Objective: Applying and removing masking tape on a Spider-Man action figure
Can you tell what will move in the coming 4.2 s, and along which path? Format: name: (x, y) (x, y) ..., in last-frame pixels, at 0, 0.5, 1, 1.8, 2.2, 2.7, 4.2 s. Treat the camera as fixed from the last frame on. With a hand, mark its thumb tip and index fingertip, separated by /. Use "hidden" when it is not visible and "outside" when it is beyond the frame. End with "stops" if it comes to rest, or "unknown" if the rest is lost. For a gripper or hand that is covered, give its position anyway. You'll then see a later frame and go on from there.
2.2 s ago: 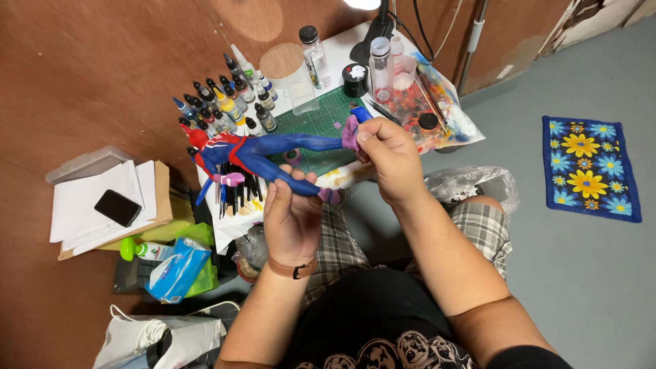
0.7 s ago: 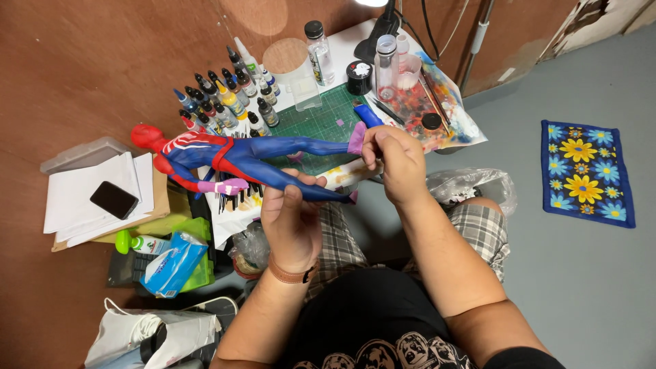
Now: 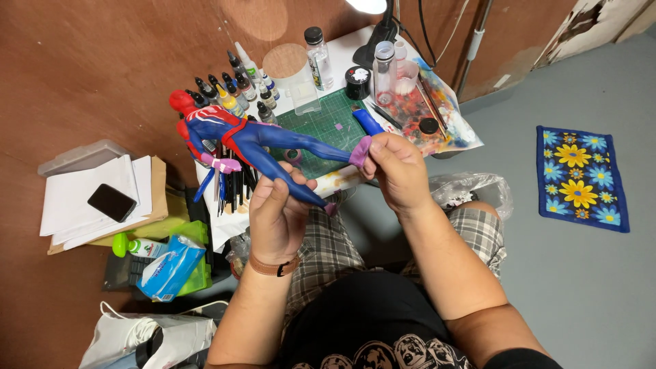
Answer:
Spider-Man action figure: (240, 134) (241, 116) (289, 67) (291, 84) stops
left hand: (279, 178)/(288, 167) (282, 171)/(288, 158) (298, 127)/(307, 116) (286, 117)/(279, 105) (283, 125)/(269, 110) (290, 159)/(289, 162) (307, 151)/(289, 142)
right hand: (372, 143)/(367, 155) (396, 138)/(374, 140) (323, 119)/(325, 111) (309, 115)/(312, 104) (313, 116)/(314, 101) (314, 161)/(315, 149) (367, 199)/(362, 191)

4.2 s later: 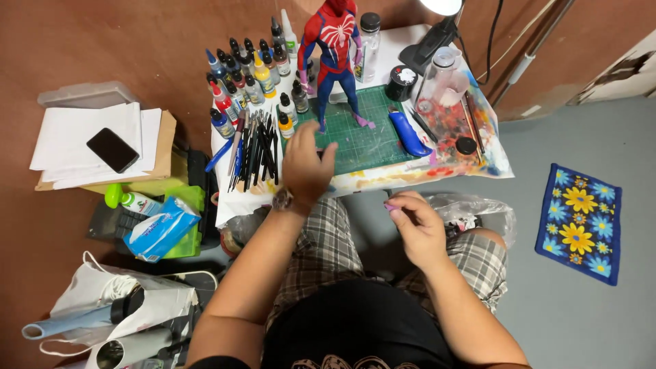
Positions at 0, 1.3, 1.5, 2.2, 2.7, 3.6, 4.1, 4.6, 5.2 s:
Spider-Man action figure: (336, 72) (328, 68) (332, 72) (353, 89) (358, 96) (381, 114) (405, 109) (402, 116) (398, 116)
piece of purple masking tape: (390, 206) hidden hidden (379, 227) (409, 176) (402, 183) (368, 202) (363, 217) (370, 183)
left hand: (338, 144)/(321, 130) (329, 114)/(339, 105) (333, 120)/(344, 115) (348, 138)/(358, 129) (353, 141)/(366, 138) (374, 138)/(383, 146) (384, 154)/(391, 155) (384, 155)/(392, 155) (377, 157)/(381, 162)
right hand: (393, 209)/(390, 200) (409, 229)/(464, 200) (380, 218)/(428, 228) (379, 229)/(386, 192) (423, 201)/(417, 179) (406, 173)/(406, 170) (376, 204)/(381, 166) (373, 218)/(383, 183) (375, 214)/(395, 172)

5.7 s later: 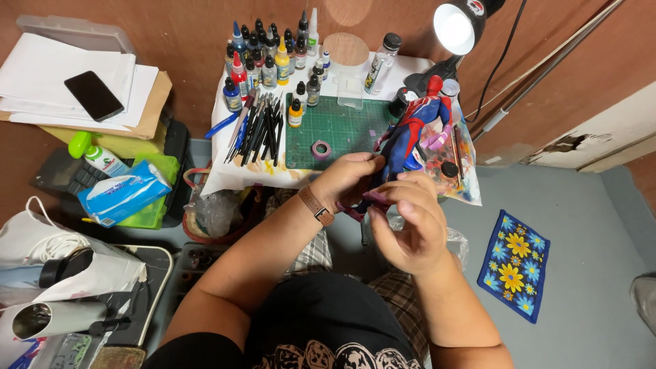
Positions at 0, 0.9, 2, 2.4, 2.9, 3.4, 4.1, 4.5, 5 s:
piece of purple masking tape: (377, 197) (376, 200) (370, 198) (370, 199) (368, 200) stops
right hand: (368, 210)/(402, 204) (384, 201)/(402, 180) (377, 203)/(392, 185) (374, 204)/(389, 188) (373, 203)/(387, 189) (372, 203)/(385, 191) (369, 204)/(381, 189) stops

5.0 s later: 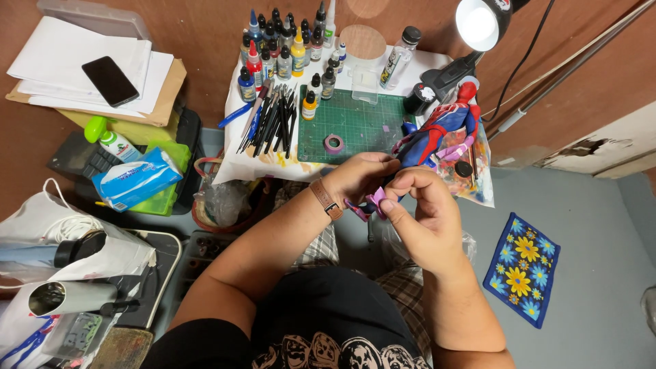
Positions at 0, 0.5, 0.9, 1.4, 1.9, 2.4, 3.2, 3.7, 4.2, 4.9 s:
Spider-Man action figure: (430, 133) (430, 135) (429, 138) (430, 136) (440, 120) (455, 115) (460, 132) (459, 133) (455, 128) (432, 115)
piece of purple masking tape: (377, 197) (378, 199) (379, 205) (382, 212) (369, 209) (376, 215) (377, 226) (377, 225) (382, 219) (380, 212)
left hand: (397, 163)/(398, 170) (397, 166)/(399, 170) (397, 166)/(401, 168) (398, 166)/(404, 166) (412, 155)/(417, 156) (418, 154)/(423, 150) (418, 163)/(424, 163) (415, 165)/(421, 167) (415, 163)/(420, 164) (404, 157)/(412, 153)
right hand: (382, 200)/(394, 188) (376, 204)/(393, 185) (375, 206)/(389, 188) (389, 205)/(399, 191) (405, 221)/(412, 218) (403, 219)/(402, 206) (376, 216)/(377, 214) (374, 215)/(377, 214) (386, 220)/(381, 204) (408, 247)/(416, 237)

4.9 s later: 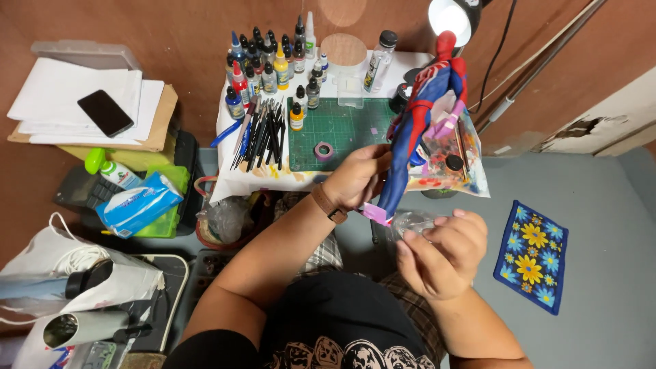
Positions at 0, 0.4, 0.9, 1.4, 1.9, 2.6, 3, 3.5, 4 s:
Spider-Man action figure: (415, 113) (415, 111) (416, 114) (417, 102) (419, 103) (393, 107) stops
piece of purple masking tape: (375, 213) (372, 213) (374, 212) (366, 220) (365, 223) (359, 211) stops
left hand: (392, 157)/(400, 152) (397, 155)/(401, 155) (397, 155)/(402, 156) (404, 147)/(412, 146) (409, 157)/(418, 146) (388, 154)/(394, 145) (382, 149)/(388, 142) (378, 146)/(386, 142) (376, 150)/(385, 146)
right hand: (401, 245)/(407, 234) (376, 223)/(380, 218) (387, 220)/(383, 225) (379, 226)/(377, 233) (377, 226)/(377, 235) (370, 205)/(365, 206) (363, 208)/(361, 207) (367, 207)/(367, 207) (370, 211)/(369, 208)

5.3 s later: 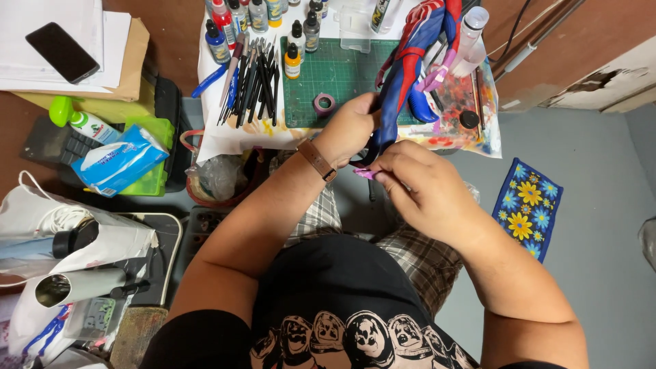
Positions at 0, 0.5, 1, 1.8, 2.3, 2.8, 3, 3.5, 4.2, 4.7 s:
Spider-Man action figure: (409, 57) (408, 58) (410, 59) (410, 62) (412, 64) (414, 65) (414, 65) (415, 65) (416, 65) (424, 75)
left hand: (389, 108)/(394, 103) (388, 108)/(394, 103) (388, 108)/(395, 106) (388, 110)/(395, 104) (390, 109)/(398, 106) (391, 111)/(398, 107) (392, 111)/(397, 108) (393, 112)/(399, 107) (396, 115)/(400, 112) (405, 120)/(410, 112)
right hand: (371, 172)/(371, 172) (378, 175)/(378, 174) (378, 177)/(381, 175) (377, 181)/(381, 179) (374, 181)/(379, 177) (372, 179)/(378, 177) (372, 178)/(377, 178) (372, 178)/(378, 177) (380, 176)/(384, 162) (381, 172)/(376, 162)

